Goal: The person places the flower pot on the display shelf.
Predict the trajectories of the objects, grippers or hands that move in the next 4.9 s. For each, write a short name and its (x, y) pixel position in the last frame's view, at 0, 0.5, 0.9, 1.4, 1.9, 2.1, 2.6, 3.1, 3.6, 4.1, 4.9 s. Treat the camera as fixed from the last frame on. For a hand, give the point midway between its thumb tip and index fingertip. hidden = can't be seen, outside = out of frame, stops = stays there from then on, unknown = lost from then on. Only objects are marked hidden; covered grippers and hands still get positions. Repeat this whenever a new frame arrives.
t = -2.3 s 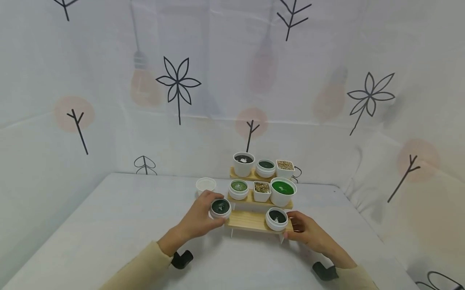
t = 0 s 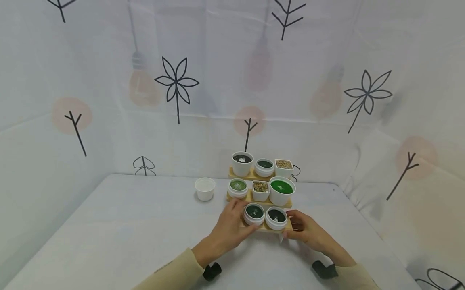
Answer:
empty white flower pot: (205, 188) (205, 188) (205, 188) (205, 188) (205, 188) (205, 188) (205, 188) (205, 189) (207, 196) (219, 204) (232, 210)
left hand: (261, 216) (243, 218) (225, 205) (211, 189) (212, 188) (212, 188) (211, 186) (211, 187) (214, 195) (227, 204) (241, 210)

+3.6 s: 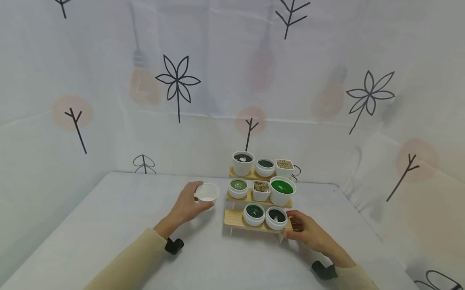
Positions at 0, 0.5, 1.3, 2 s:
empty white flower pot: (207, 195) (220, 204) (233, 210) hidden
left hand: (214, 194) (228, 204) (241, 209) unknown

